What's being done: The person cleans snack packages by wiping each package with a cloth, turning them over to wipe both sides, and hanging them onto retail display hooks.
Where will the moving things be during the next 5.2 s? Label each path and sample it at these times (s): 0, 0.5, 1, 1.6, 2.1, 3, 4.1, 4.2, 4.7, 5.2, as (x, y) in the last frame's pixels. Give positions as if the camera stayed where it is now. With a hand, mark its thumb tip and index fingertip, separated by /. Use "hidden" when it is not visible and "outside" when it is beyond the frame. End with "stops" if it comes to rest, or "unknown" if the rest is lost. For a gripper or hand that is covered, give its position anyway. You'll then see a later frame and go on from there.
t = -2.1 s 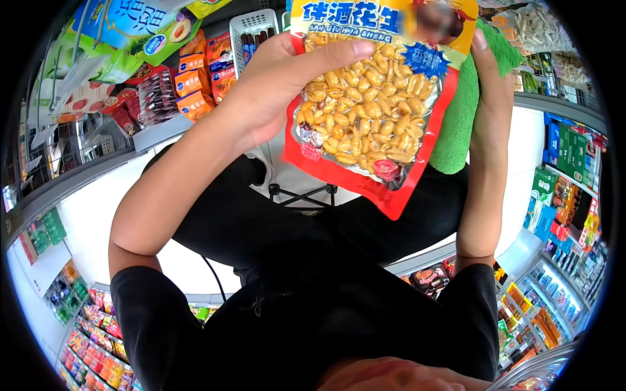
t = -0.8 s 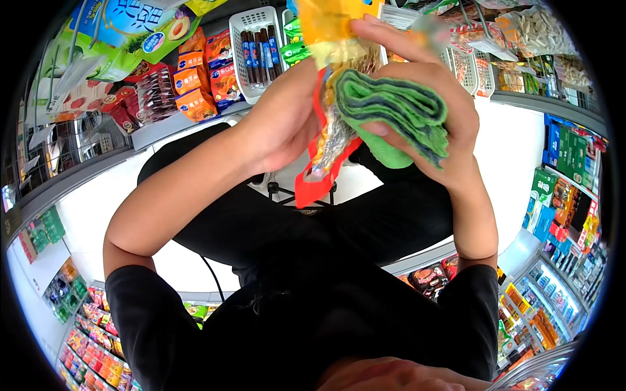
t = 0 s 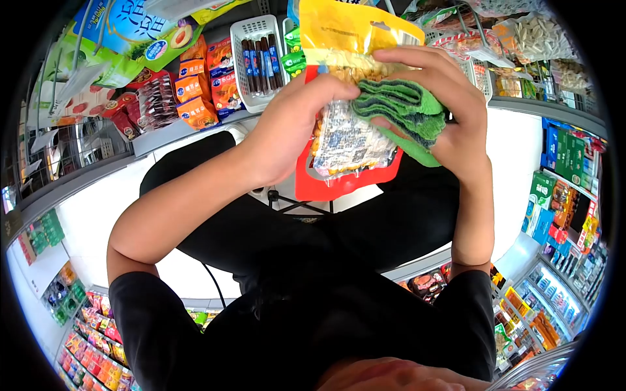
red and yellow peanut packet: (350, 103) (359, 113) (365, 120) (361, 125) (358, 112) (358, 101) (363, 93) (361, 95) (352, 83) (342, 63)
green cleaning cloth: (401, 115) (422, 91) (428, 87) (412, 98) (411, 104) (425, 95) (458, 88) (465, 82) (454, 90) (437, 111)
left hand: (347, 82)/(370, 83) (371, 119)/(376, 78) (372, 134)/(386, 74) (379, 135)/(386, 82) (372, 120)/(374, 66) (370, 106)/(365, 52) (346, 71)/(350, 31) (344, 75)/(347, 37) (341, 70)/(338, 26) (322, 45)/(321, 11)
right hand: (382, 114)/(389, 76) (402, 95)/(411, 58) (407, 86)/(419, 49) (404, 85)/(413, 62) (403, 92)/(409, 62) (414, 81)/(429, 62) (433, 73)/(452, 54) (442, 63)/(461, 50) (425, 86)/(444, 62) (416, 108)/(427, 82)

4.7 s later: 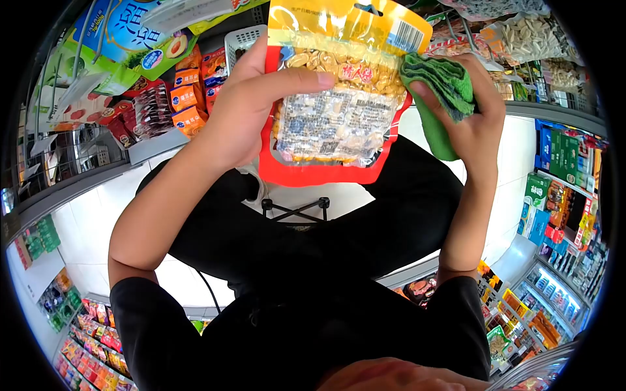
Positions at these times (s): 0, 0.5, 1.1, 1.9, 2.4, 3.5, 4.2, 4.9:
red and yellow peanut packet: (337, 93) (327, 73) (331, 50) (314, 44) (317, 45) (327, 59) (336, 64) (344, 82)
green cleaning cloth: (438, 96) (422, 117) (431, 107) (407, 122) (386, 145) (357, 158) (318, 190) (396, 148)
left hand: (326, 81)/(324, 38) (307, 57)/(308, 23) (318, 68)/(338, 48) (266, 41)/outside (291, 46)/(335, 3) (288, 38)/(357, 27) (226, 81)/(277, 35) (279, 60)/(369, 63)
right hand: (410, 93)/(428, 69) (402, 115)/(412, 89) (409, 100)/(427, 76) (393, 128)/(394, 94) (386, 143)/(379, 109) (358, 153)/(347, 124) (334, 175)/(317, 150) (361, 147)/(370, 107)

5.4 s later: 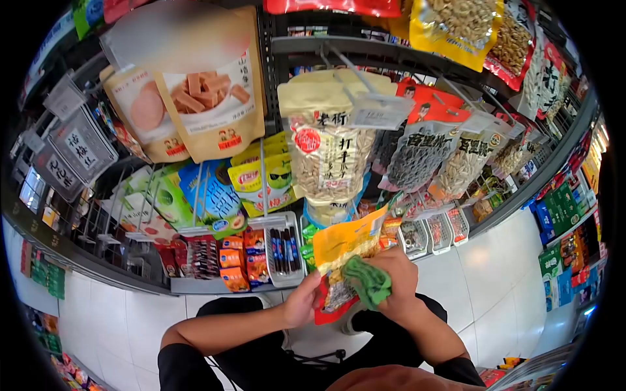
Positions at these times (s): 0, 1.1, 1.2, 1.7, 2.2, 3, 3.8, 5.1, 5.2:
red and yellow peanut packet: (344, 264) (356, 286) (359, 293) hidden hidden hidden hidden hidden hidden
green cleaning cloth: (368, 281) (387, 301) (395, 298) (360, 296) (369, 297) (364, 297) stops
yellow-bordered peanut packet: (456, 20) (456, 20) (456, 20) (456, 20) (456, 20) (456, 20) (456, 20) (468, 6) (471, 5)
left hand: (317, 271)/(344, 261) (345, 290)/(320, 219) (348, 292)/(322, 222) (374, 132)/outside unknown
right hand: (355, 278)/(364, 261) (388, 254)/(387, 234) (401, 249)/(395, 228) (341, 290)/(343, 265) (347, 298)/(355, 273) (350, 300)/(356, 278) (365, 300)/(358, 280) stops

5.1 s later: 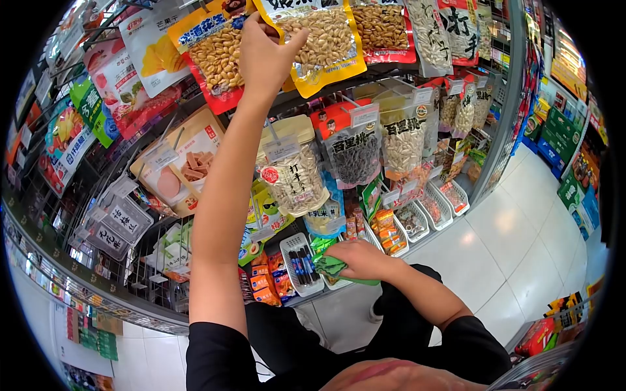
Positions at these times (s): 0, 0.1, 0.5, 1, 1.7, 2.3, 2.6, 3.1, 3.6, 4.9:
red and yellow peanut packet: (217, 54) (217, 54) (217, 54) (217, 54) (218, 85) (218, 95) (202, 94) (245, 189) (205, 192) (198, 191)
yellow-bordered peanut packet: (321, 37) (321, 37) (318, 36) (305, 42) stops
left hand: (306, 37)/(258, 16) (307, 36)/(262, 14) (312, 32)/(261, 1) (262, 40)/(217, 25) (215, 70)/(184, 67) (217, 63)/(198, 60) (216, 72)/(199, 71) (244, 214)/(217, 195) (199, 215)/(179, 207) (185, 211)/(173, 202)

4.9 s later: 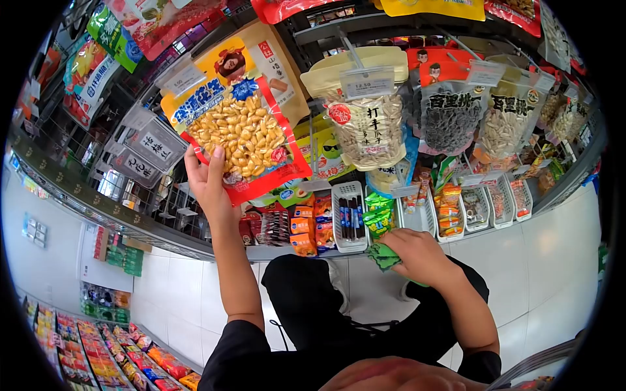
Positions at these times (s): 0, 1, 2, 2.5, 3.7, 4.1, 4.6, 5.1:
red and yellow peanut packet: (235, 125) (241, 112) (243, 97) stops
green cleaning cloth: (385, 257) (390, 263) (393, 259) (398, 257) (398, 256) (402, 253) (457, 224) (397, 223)
red and yellow peanut packet: (289, 7) (289, 7) (289, 7) outside outside outside (398, 233) (378, 235)
left hand: (216, 149)/(204, 135) (228, 130)/(218, 118) outside outside outside (268, 13)/(257, 4) (367, 248)/(392, 229) (338, 212)/(382, 211)
right hand: (392, 263)/(387, 244) (406, 271)/(391, 247) (401, 265)/(389, 242) (400, 262)/(394, 243) (397, 260)/(392, 242) (403, 256)/(397, 237) (444, 196)/(452, 186) (393, 223)/(394, 207)

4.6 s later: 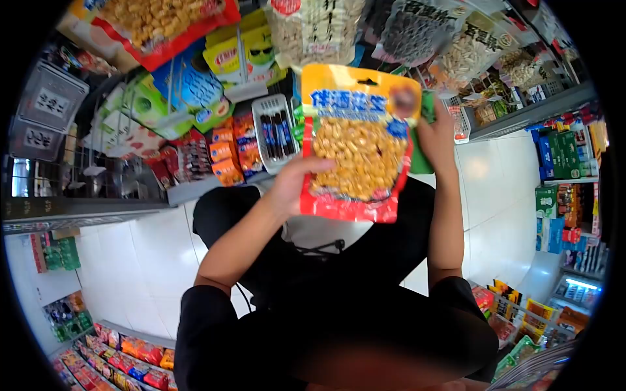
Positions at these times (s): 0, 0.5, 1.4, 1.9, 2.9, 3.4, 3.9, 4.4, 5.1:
green cleaning cloth: (423, 137) (357, 132) (378, 125) (385, 124) (353, 137) (334, 160) (343, 152) (335, 162) (315, 198)
red and yellow peanut packet: (357, 145) (327, 146) (337, 151) (337, 153) (337, 165) (333, 157) (331, 154) (327, 149) (325, 143)
left hand: (327, 163)/(351, 139) (280, 123)/(334, 120) (292, 130)/(339, 126) (305, 131)/(342, 133) (322, 132)/(354, 142) (310, 131)/(340, 135) (308, 130)/(339, 133) (300, 128)/(331, 126) (288, 127)/(320, 122)
right hand: (408, 106)/(415, 97) (351, 132)/(353, 113) (361, 115)/(371, 103) (368, 113)/(378, 102) (352, 139)/(346, 112) (342, 160)/(324, 139) (348, 153)/(331, 130) (339, 165)/(326, 137) (324, 197)/(305, 179)

